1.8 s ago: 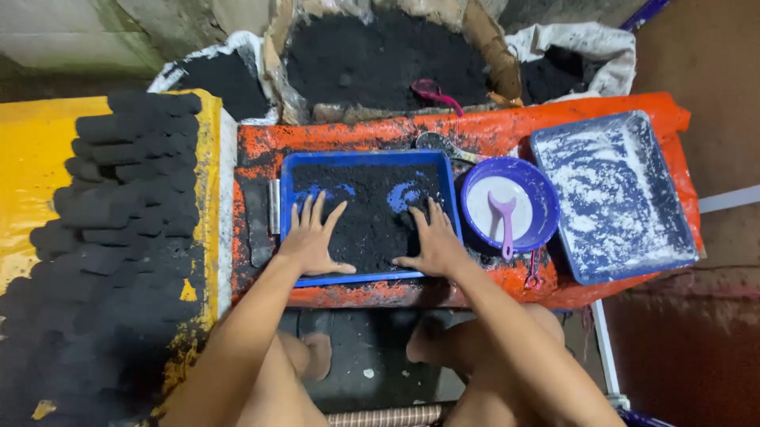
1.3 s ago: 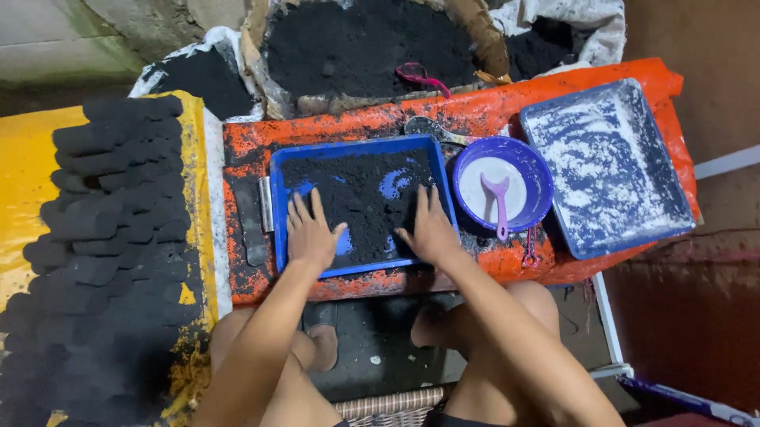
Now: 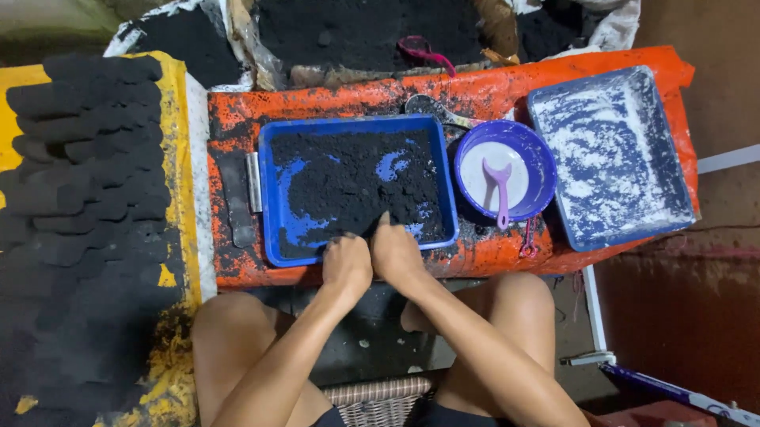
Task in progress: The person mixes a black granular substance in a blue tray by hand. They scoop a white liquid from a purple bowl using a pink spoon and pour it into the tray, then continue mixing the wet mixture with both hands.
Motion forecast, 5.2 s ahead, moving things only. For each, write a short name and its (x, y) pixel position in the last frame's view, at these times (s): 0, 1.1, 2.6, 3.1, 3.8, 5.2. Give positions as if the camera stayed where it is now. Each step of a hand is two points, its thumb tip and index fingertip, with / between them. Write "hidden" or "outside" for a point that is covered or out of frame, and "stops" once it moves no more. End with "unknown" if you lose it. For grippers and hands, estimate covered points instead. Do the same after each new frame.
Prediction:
left hand: (362, 245)/(346, 243) (349, 237)/(317, 203) (334, 159)/(292, 148) (320, 158)/(317, 149) (355, 156)/(345, 149) (347, 152)/(341, 149)
right hand: (380, 241)/(389, 219) (394, 229)/(400, 186) (378, 143)/(403, 131) (337, 146)/(339, 145) (332, 192)/(338, 142) (377, 156)/(380, 162)

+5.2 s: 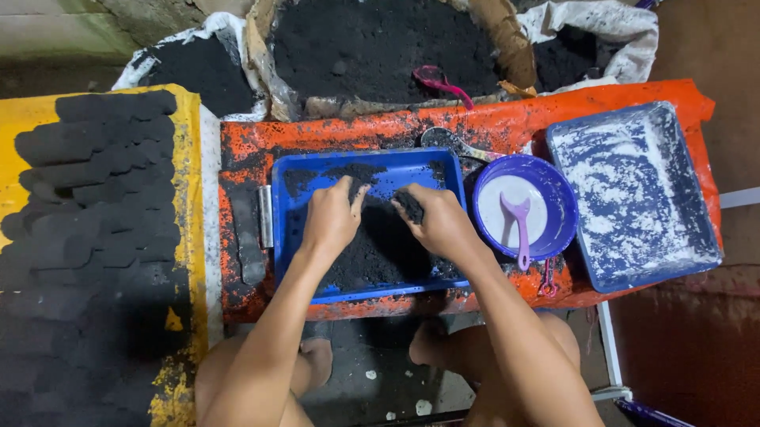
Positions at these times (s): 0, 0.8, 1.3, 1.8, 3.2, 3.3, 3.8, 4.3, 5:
black granular mixture: (375, 237) (386, 234) (385, 232) (383, 234) (387, 228) (388, 226) (384, 226) (383, 225) (369, 219)
left hand: (364, 193)/(357, 188) (369, 189)/(365, 184) (372, 171)/(370, 197) (368, 205)/(368, 197) (371, 174)/(359, 173) (360, 179)/(355, 169) (373, 187)/(365, 188) (351, 215)/(349, 191) (360, 237)/(330, 202)
right hand: (397, 201)/(399, 206) (424, 204)/(420, 190) (429, 189)/(427, 204) (418, 195)/(423, 197) (436, 181)/(429, 162) (435, 191)/(423, 162) (429, 184)/(436, 206) (444, 175)/(434, 176) (375, 278)/(379, 195)

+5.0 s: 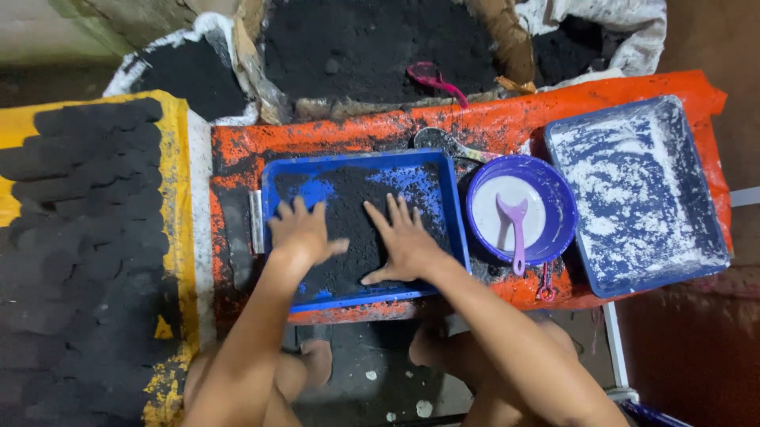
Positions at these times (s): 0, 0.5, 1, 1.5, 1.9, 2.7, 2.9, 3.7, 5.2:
black granular mixture: (356, 228) (351, 230) (359, 222) (363, 218) (363, 219) (373, 246) (373, 249) (371, 249) (370, 243)
left hand: (348, 246)/(319, 210) (339, 292)/(310, 219) (344, 254)/(334, 201) (350, 249)/(360, 207) (346, 240)/(348, 212) (338, 218)/(337, 205) (351, 213)/(341, 211) (346, 215)/(339, 216) (332, 212)/(322, 201)
right hand: (361, 288)/(366, 203) (374, 297)/(378, 212) (378, 250)/(374, 204) (382, 242)/(368, 209) (387, 235)/(384, 213) (422, 205)/(430, 194) (420, 186)/(430, 185) (427, 194)/(435, 193) (432, 188)/(423, 165)

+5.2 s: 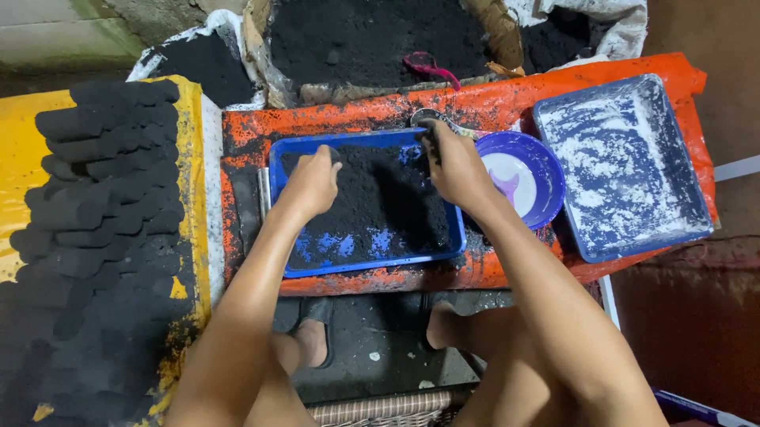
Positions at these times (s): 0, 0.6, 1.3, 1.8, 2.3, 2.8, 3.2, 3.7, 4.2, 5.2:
left hand: (335, 171)/(327, 164) (344, 167)/(339, 170) (341, 168)/(337, 173) (357, 196)/(336, 179) (358, 245)/(318, 242) (354, 250)/(323, 261) (365, 253)/(348, 260) (355, 270)/(344, 261) (347, 242)/(337, 245) (360, 262)/(347, 193)
right hand: (426, 144)/(418, 125) (420, 159)/(416, 150) (416, 178)/(416, 157) (396, 229)/(412, 221) (407, 250)/(429, 236) (405, 255)/(414, 259) (407, 255)/(409, 262) (416, 256)/(418, 262) (417, 236)/(423, 235) (376, 264)/(379, 185)

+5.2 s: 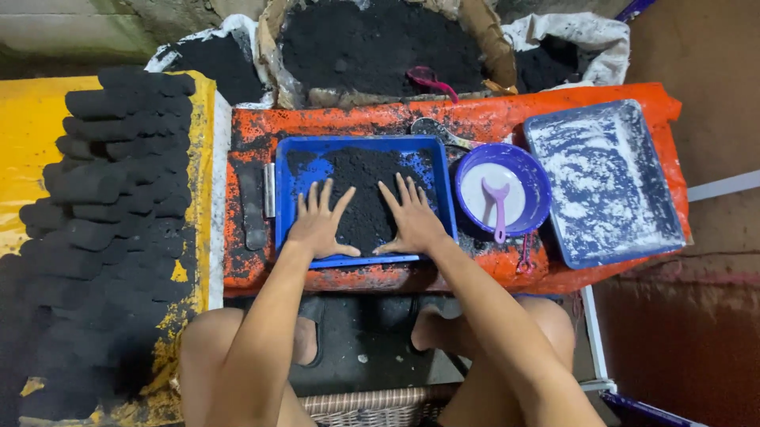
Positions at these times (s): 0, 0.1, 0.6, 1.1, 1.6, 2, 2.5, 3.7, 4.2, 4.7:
black granular mixture: (365, 199) (363, 196) (365, 191) (371, 189) (375, 187) (372, 189) (368, 190) (370, 190) (369, 188) (373, 193)
left hand: (360, 254)/(351, 189) (359, 243)/(357, 185) (352, 215)/(357, 191) (358, 198)/(356, 188) (359, 172)/(350, 173) (355, 182)/(355, 167) (359, 163)/(352, 157) (353, 180)/(359, 154) (355, 155)/(345, 167) (348, 173)/(356, 149)
right hand: (376, 256)/(381, 183) (371, 251)/(375, 180) (375, 213)/(371, 192) (387, 197)/(388, 187) (400, 182)/(401, 164) (408, 176)/(406, 164) (394, 169)/(393, 165) (400, 161)/(396, 163) (392, 148)/(399, 172) (410, 171)/(403, 159)

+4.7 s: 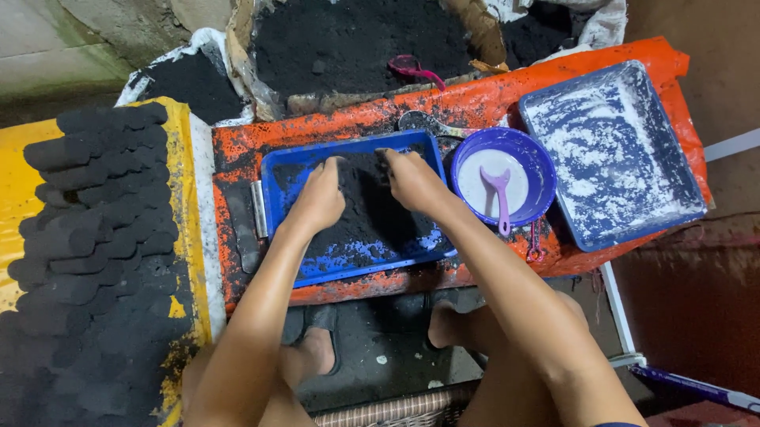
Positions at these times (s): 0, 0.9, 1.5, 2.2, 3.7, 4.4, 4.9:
left hand: (332, 187)/(339, 160) (328, 184)/(292, 172) (344, 187)/(324, 160) (346, 210)/(335, 177) (349, 221)/(317, 183) (344, 270)/(316, 203) (357, 254)/(320, 197)
right hand: (398, 175)/(390, 163) (381, 167)/(404, 150) (346, 204)/(357, 159) (358, 237)/(350, 214) (364, 240)/(366, 187) (360, 240)/(363, 232) (371, 200)/(391, 173)

